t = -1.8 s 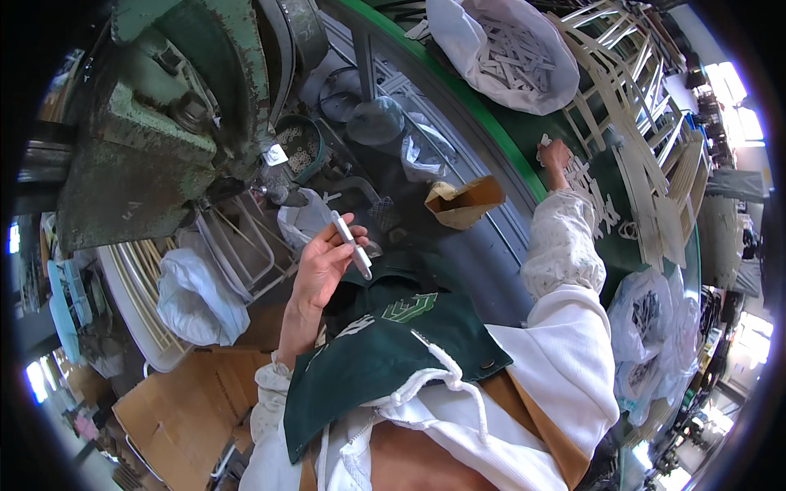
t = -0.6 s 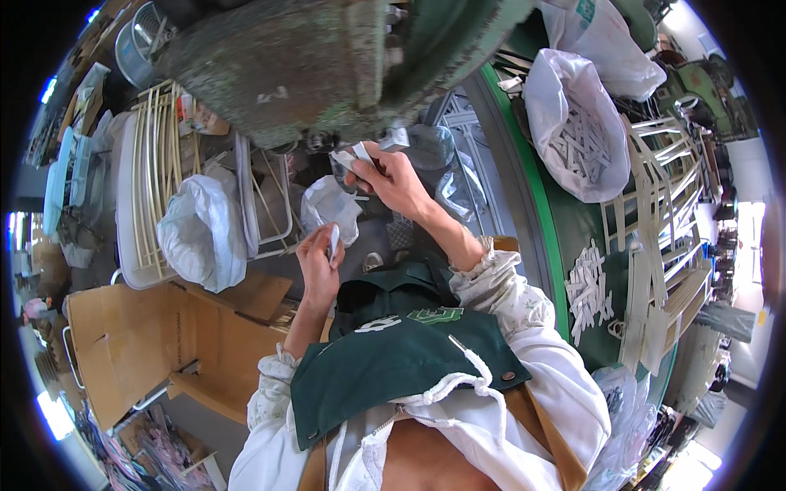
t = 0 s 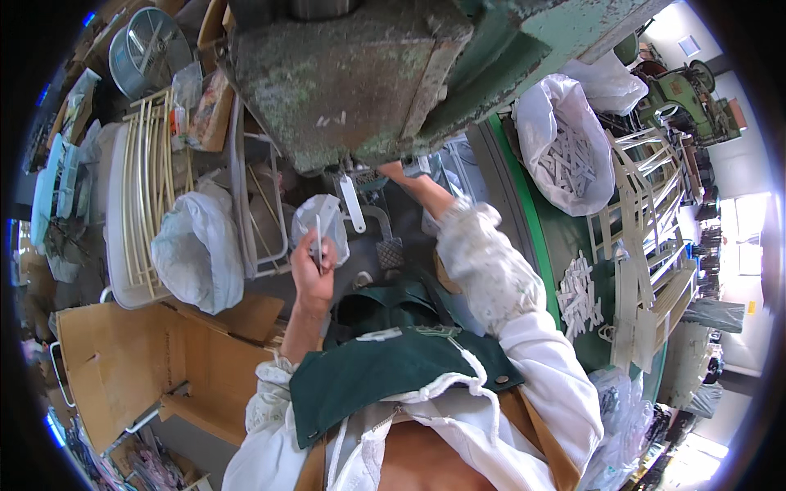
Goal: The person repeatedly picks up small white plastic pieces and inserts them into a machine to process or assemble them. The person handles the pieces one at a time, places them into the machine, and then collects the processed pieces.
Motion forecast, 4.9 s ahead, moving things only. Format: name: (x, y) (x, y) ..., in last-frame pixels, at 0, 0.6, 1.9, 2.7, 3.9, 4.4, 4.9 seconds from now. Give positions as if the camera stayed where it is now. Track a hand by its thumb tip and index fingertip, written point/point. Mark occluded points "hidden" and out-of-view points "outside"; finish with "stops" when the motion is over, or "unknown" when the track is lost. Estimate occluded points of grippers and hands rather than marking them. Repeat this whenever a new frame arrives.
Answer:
white bracket with holes: (318, 241) (344, 205) (312, 201) (335, 203) (342, 191) (339, 196) (492, 161)
white bracket with holes: (319, 245) (341, 234) (316, 231) (341, 229) (350, 213) (342, 220) (324, 254)
flat white rounded strip: (352, 204) (352, 204) (352, 204) (352, 204) (358, 216) (360, 210) (502, 166)
flat white rounded strip: hidden hidden hidden hidden (380, 192) (389, 198) (502, 161)
left hand: (313, 229)/(320, 240) (331, 223)/(344, 221) (295, 217)/(307, 220) (332, 212)/(344, 216) (338, 196)/(345, 204) (333, 205)/(338, 222) (319, 227)/(337, 240)
right hand: (391, 155)/(385, 144) (383, 160)/(380, 148) (385, 154)/(387, 151) (400, 158)/(404, 149) (367, 199)/(368, 210) (369, 208)/(374, 218) (479, 157)/(472, 161)

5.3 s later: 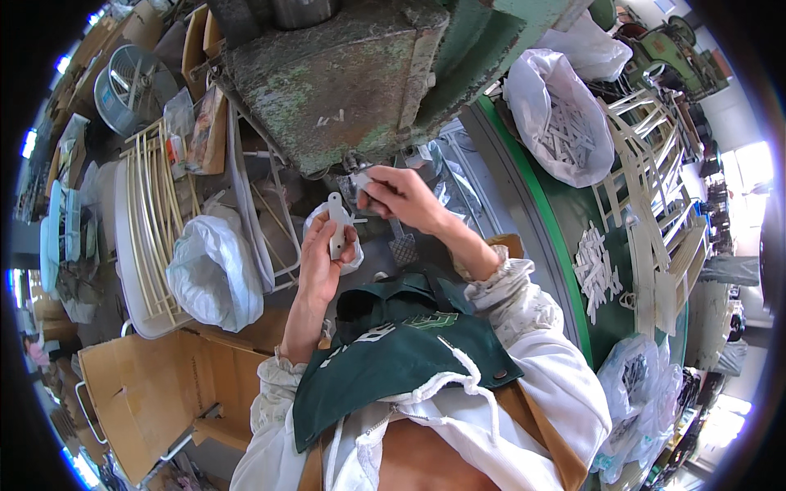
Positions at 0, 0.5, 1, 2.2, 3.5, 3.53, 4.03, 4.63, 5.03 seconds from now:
white bracket with holes: (336, 225) (331, 229) (325, 253) (323, 198) (337, 200) (338, 200) hidden hidden hidden
flat white rounded strip: (364, 183) (366, 198) (366, 198) (366, 198) (363, 199) (364, 199) hidden hidden hidden
small white hinged piece: hidden hidden hidden hidden hidden hidden hidden (358, 221) (365, 237)
left hand: (330, 221)/(340, 212) (340, 233)/(341, 223) (327, 245)/(323, 242) (328, 194)/(326, 181) (335, 202)/(342, 213) (334, 202)/(342, 213) (344, 273)/(351, 269) (394, 313)/(391, 313) (385, 315)/(382, 314)
right hand: (374, 185)/(374, 195) (376, 160)/(370, 155) (376, 163)/(367, 150) (360, 178)/(356, 178) (370, 201)/(375, 221) (370, 201)/(375, 221) (553, 155)/(543, 154) (378, 237)/(376, 235) (360, 224)/(363, 219)

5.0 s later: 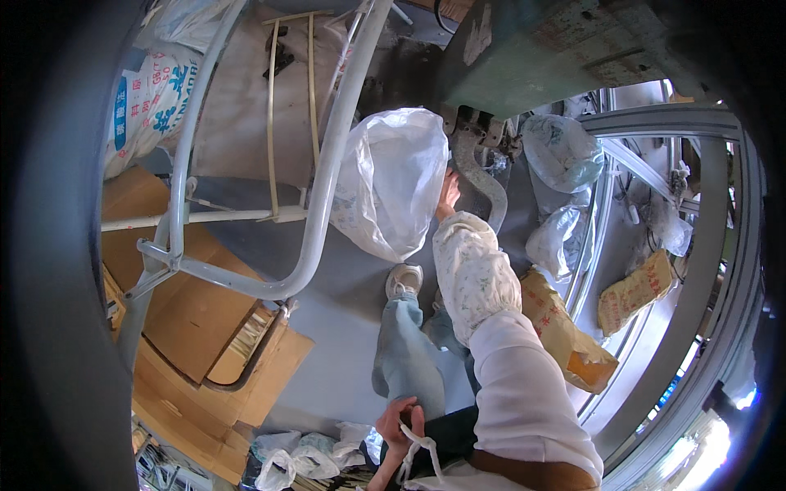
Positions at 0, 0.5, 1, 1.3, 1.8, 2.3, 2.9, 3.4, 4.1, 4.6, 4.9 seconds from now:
small white hinged piece: (454, 224) (475, 333) hidden hidden hidden hidden hidden hidden hidden hidden hidden
left hand: (415, 406)/(409, 401) (382, 375)/(381, 372) outside/(670, 483) unknown
right hand: (434, 176)/(443, 173) (451, 343)/(454, 339) (745, 364)/(747, 350) (636, 486)/(637, 466) outside unknown

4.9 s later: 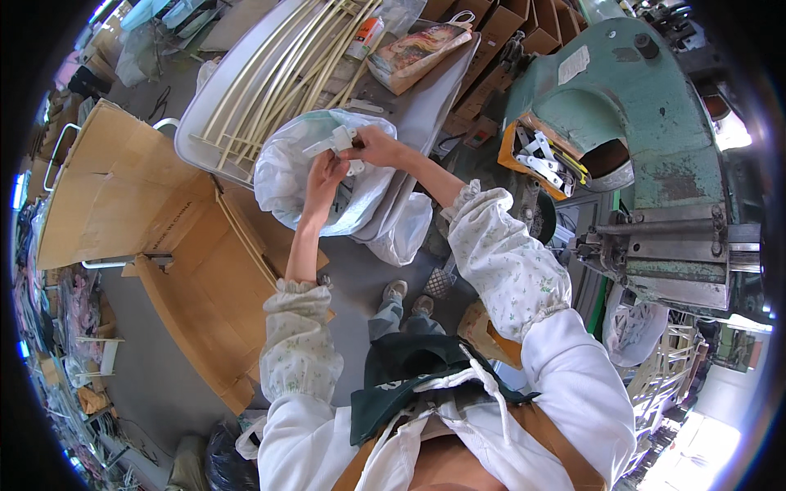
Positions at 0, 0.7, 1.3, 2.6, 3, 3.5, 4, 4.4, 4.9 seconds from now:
bunch of white brackets: (334, 140) (345, 154) (405, 203) (495, 313) (463, 305) (468, 303) (455, 296) (481, 291) (514, 302)
white bracket with holes: (319, 147) (280, 152) (389, 192) (517, 319) (488, 305) (493, 303) (480, 294) (501, 295) (526, 311)
left hand: (345, 166)/(337, 148) (268, 152)/(286, 141) (394, 202)/(403, 216) (507, 333)/(503, 333) (479, 321)/(477, 324) (483, 318)/(482, 321) (470, 311)/(469, 312) (491, 304)/(488, 305) (518, 317)/(513, 320)
right hand: (343, 157)/(341, 145) (344, 175)/(339, 147) (409, 201)/(404, 181) (561, 268)/(562, 253) (522, 237)/(515, 228) (529, 232)/(523, 223) (513, 233)/(511, 227) (519, 217)/(523, 210) (580, 402)/(588, 397)

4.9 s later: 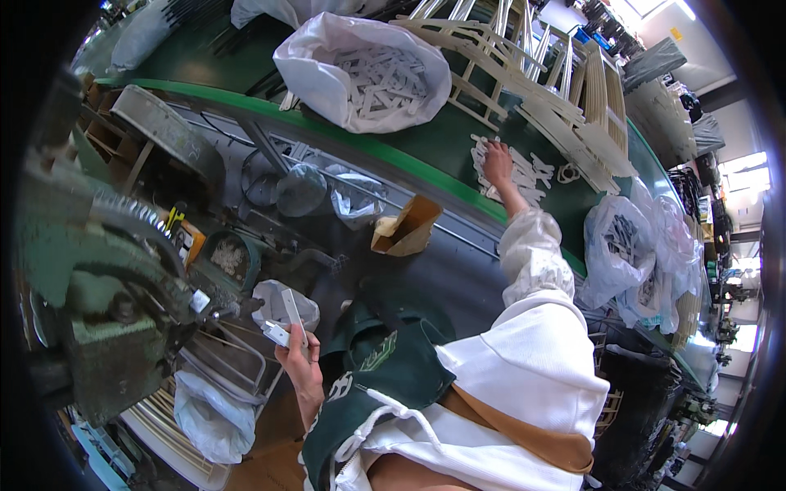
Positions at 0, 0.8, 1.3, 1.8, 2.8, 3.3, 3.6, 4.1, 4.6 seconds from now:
bunch of white brackets: (276, 333) (303, 304) (305, 312) (278, 348) (229, 363) (235, 371) (230, 361) (225, 368) (211, 354)
white bracket with holes: (292, 309) (324, 286) (324, 291) (286, 323) (223, 335) (233, 344) (228, 334) (225, 340) (220, 328)
flat white rounded strip: hidden (475, 142) (459, 131) (331, 214) (225, 328) stops
flat white rounded strip: hidden hidden (459, 132) (335, 212) hidden hidden hidden hidden (238, 298)
small stack of white strips: hidden (475, 142) (459, 132) (335, 212) hidden hidden hidden hidden (238, 298)
left hand: (294, 325)/(300, 326) (322, 301)/(328, 301) (324, 307)/(331, 308) (295, 339)/(300, 339) (236, 346)/(240, 342) (243, 355)/(248, 349) (238, 345)/(243, 341) (233, 353)/(236, 348) (223, 335)/(228, 332)
right hand: (486, 154)/(483, 142) (474, 149)/(480, 143) (451, 132)/(454, 127) (332, 222)/(331, 220) (245, 252)/(239, 250) (234, 254)/(228, 250) (240, 242)/(232, 237) (218, 304)/(219, 293) (236, 319)/(250, 321)

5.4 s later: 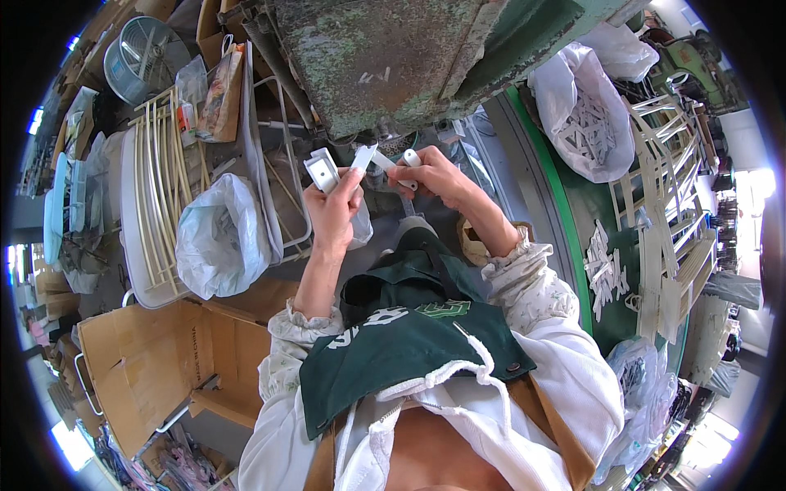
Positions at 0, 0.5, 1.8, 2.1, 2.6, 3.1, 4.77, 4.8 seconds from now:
bunch of white brackets: (322, 171) (312, 177) (296, 195) (326, 188) (328, 191) (336, 178) (332, 191) (337, 187)
white bracket with holes: (360, 163) (354, 165) (496, 139) hidden hidden hidden hidden hidden
flat white rounded strip: (391, 168) (390, 168) (499, 138) hidden hidden hidden hidden hidden
flat white rounded strip: (411, 158) (411, 162) (502, 139) (462, 146) (381, 166) (384, 164) (393, 162) (393, 162)
small stack of white strips: (411, 158) (411, 162) (504, 139) (489, 123) (388, 154) (396, 151) (445, 136) (450, 135)
left hand: (357, 170)/(359, 171) (344, 174)/(350, 177) (327, 192)/(331, 192) (343, 189)/(348, 190) (348, 189)/(351, 191) (355, 177)/(357, 179) (356, 188)/(363, 188) (362, 184)/(369, 185)
right hand: (390, 171)/(396, 186) (390, 172)/(396, 187) (481, 135)/(473, 143) (497, 136)/(489, 115) (383, 157)/(395, 163) (393, 148)/(387, 169) (400, 141)/(397, 125) (403, 146)/(401, 127)

